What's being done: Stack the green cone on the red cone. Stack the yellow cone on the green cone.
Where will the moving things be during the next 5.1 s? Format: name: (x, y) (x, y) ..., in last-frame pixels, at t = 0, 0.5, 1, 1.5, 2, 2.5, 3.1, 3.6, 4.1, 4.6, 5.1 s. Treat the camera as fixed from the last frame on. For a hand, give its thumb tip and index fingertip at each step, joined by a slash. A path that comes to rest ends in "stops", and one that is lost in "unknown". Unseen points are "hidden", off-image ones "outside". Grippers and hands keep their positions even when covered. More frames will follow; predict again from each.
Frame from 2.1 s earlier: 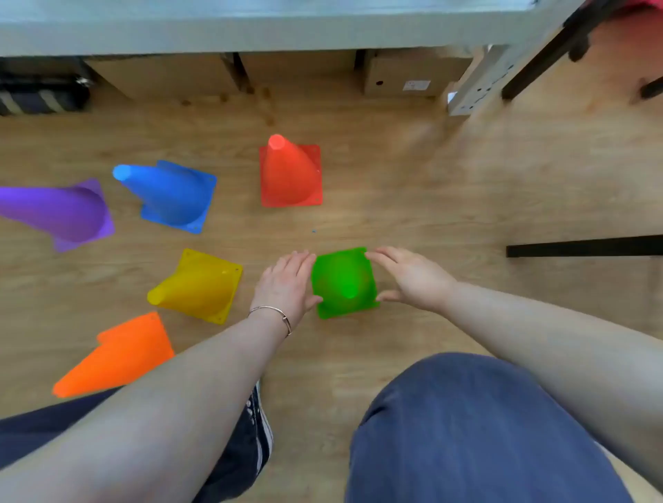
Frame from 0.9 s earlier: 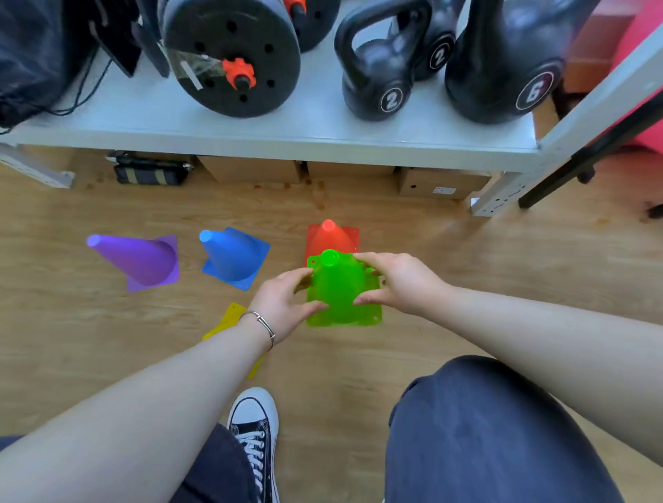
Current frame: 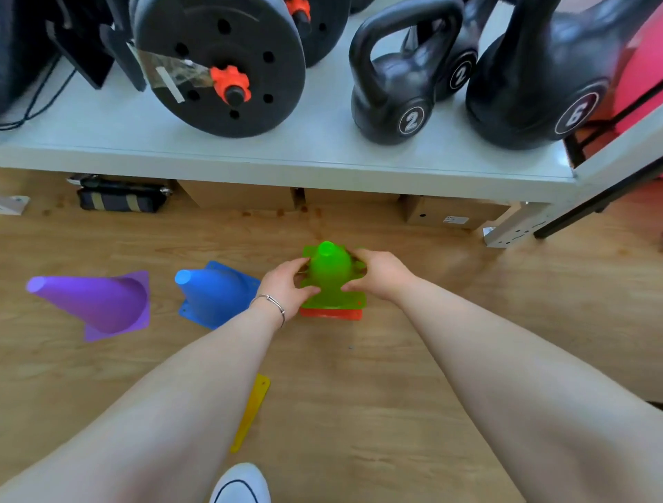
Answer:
green cone: (331, 275) (333, 287) (378, 316) (371, 327) (371, 327) (371, 327) (371, 327) (371, 327) (371, 327) (371, 327) hidden
yellow cone: (252, 407) (252, 407) (252, 407) (252, 407) (252, 407) (252, 407) (214, 408) (229, 374) (322, 303) (388, 298) (374, 316)
left hand: (319, 290)/(309, 259) (321, 300)/(311, 272) (365, 329)/(355, 299) (356, 317)/(349, 286) (325, 288)/(307, 241) (167, 386)/(152, 343) (221, 435)/(187, 414) (226, 401)/(193, 372) (310, 328)/(287, 285) (376, 318)/(364, 277) (364, 333)/(353, 296)
right hand: (342, 291)/(349, 246) (342, 302)/(349, 259) (390, 333)/(392, 290) (410, 323)/(399, 278) (398, 287)/(404, 237) (284, 313)/(269, 267) (247, 389)/(213, 365) (260, 374)/(237, 332) (352, 323)/(341, 262) (414, 320)/(416, 275) (391, 337)/(398, 298)

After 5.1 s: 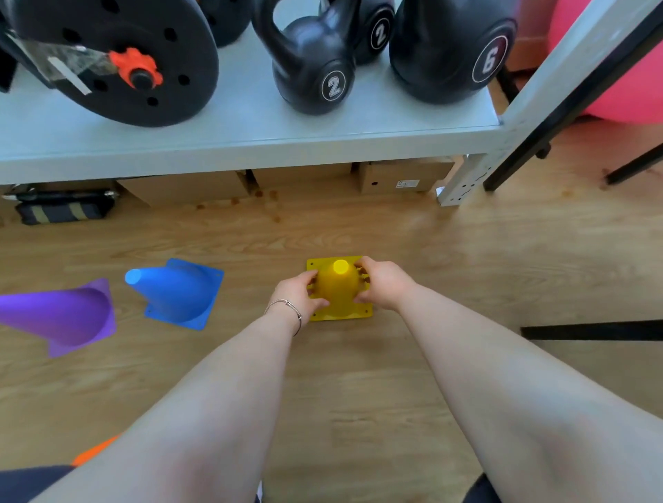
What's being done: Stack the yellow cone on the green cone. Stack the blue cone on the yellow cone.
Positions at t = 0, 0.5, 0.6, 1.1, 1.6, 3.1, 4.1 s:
yellow cone: (339, 287) (339, 287) (340, 288) (337, 300) stops
blue cone: (178, 292) (178, 292) (178, 292) (178, 292) (178, 292) (185, 299) (327, 254)
left hand: (328, 305)/(315, 271) (329, 302)/(314, 272) (328, 299)/(312, 269) (299, 287)/(277, 241) (170, 308)/(113, 260) (187, 322)/(163, 293) (313, 279)/(299, 238)
right hand: (354, 304)/(358, 266) (359, 297)/(358, 258) (362, 289)/(359, 251) (340, 275)/(351, 220) (242, 274)/(231, 219) (205, 305)/(189, 267) (346, 263)/(335, 218)

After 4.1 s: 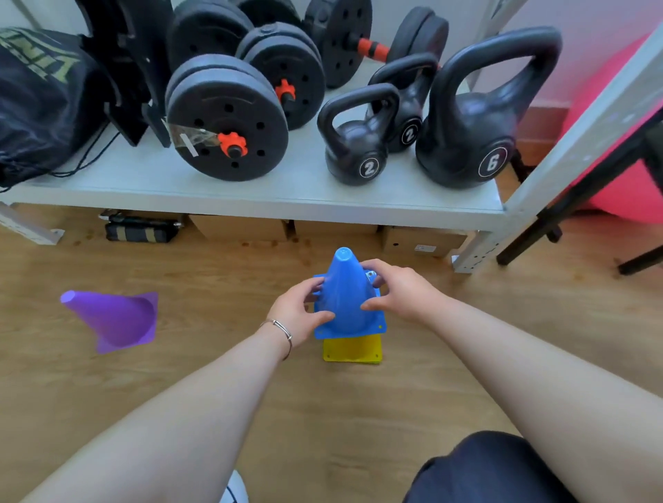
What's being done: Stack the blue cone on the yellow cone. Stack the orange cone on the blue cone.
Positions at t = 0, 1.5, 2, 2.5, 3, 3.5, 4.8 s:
blue cone: (347, 296) (335, 337) stops
orange cone: (106, 460) (106, 460) (106, 460) (106, 460) (106, 460) (114, 485) (267, 295)
left hand: (332, 315)/(325, 279) (326, 320)/(315, 293) (233, 317)/(210, 282) (151, 362)/(120, 330) outside outside/(42, 502) (264, 318)/(244, 283)
right hand: (362, 305)/(358, 268) (377, 299)/(381, 274) (285, 284)/(290, 244) (217, 325)/(212, 282) (130, 385)/(109, 348) (129, 474)/(111, 439) (291, 308)/(285, 271)

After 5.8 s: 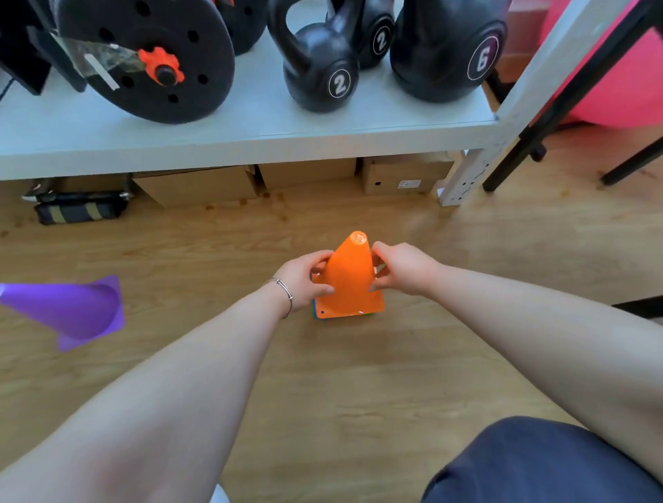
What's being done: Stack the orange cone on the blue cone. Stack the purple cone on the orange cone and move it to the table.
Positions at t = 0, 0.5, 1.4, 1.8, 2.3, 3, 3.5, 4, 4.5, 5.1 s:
purple cone: (73, 310) (73, 310) (73, 310) (73, 310) (73, 310) (76, 310) (117, 317) (190, 293) (250, 214) (346, 234)
left hand: (331, 291)/(335, 254) (331, 296)/(328, 259) (279, 215)/(249, 178) (173, 202)/(114, 160) (74, 329)/(22, 325) (57, 337)/(43, 317) (104, 339)/(93, 318) (174, 313)/(165, 284) (232, 233)/(219, 195) (328, 250)/(324, 213)
right hand: (369, 293)/(377, 266) (361, 294)/(356, 257) (354, 206)/(340, 163) (275, 172)/(278, 112) (161, 258)/(157, 210) (106, 313)/(105, 281) (135, 326)/(128, 291) (207, 306)/(198, 275) (264, 231)/(256, 189) (358, 252)/(353, 209)

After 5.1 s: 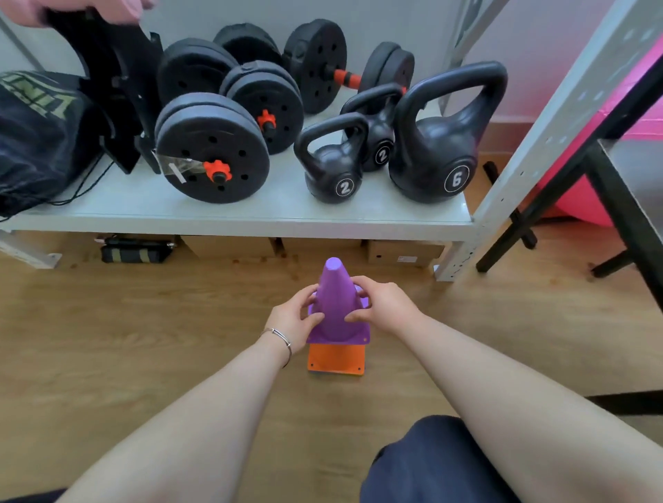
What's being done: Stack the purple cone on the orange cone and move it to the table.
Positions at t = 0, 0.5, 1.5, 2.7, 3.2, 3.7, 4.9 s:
purple cone: (337, 304) (340, 337) (342, 342) (361, 246) hidden hidden hidden
left hand: (320, 316)/(321, 285) (326, 349)/(326, 321) (314, 345)/(321, 342) (262, 203)/(277, 221) unknown
right hand: (344, 321)/(347, 283) (349, 351)/(350, 318) (367, 337)/(367, 337) (473, 220)/(469, 228) unknown

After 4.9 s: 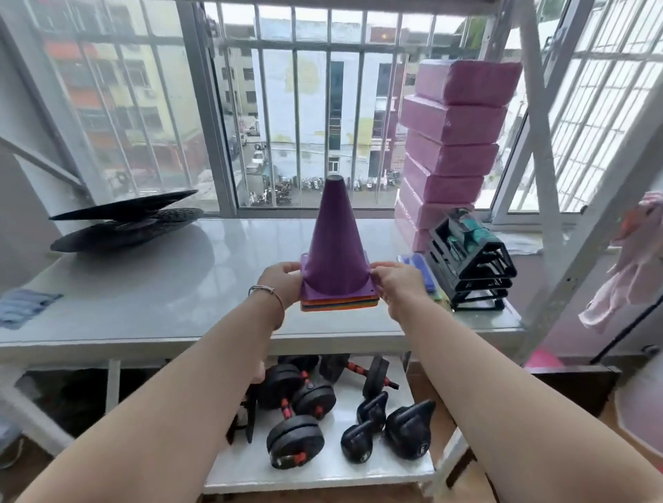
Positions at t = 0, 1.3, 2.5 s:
orange cone: (339, 303) (331, 241) (327, 233)
purple cone: (336, 247) (331, 209) (327, 205)
red cone: (339, 309) (331, 245) (327, 237)
left hand: (313, 276)/(316, 274) (314, 239)/(317, 236) (309, 220)/(296, 201)
right hand: (369, 279)/(364, 273) (353, 239)/(346, 232) (347, 222)/(354, 205)

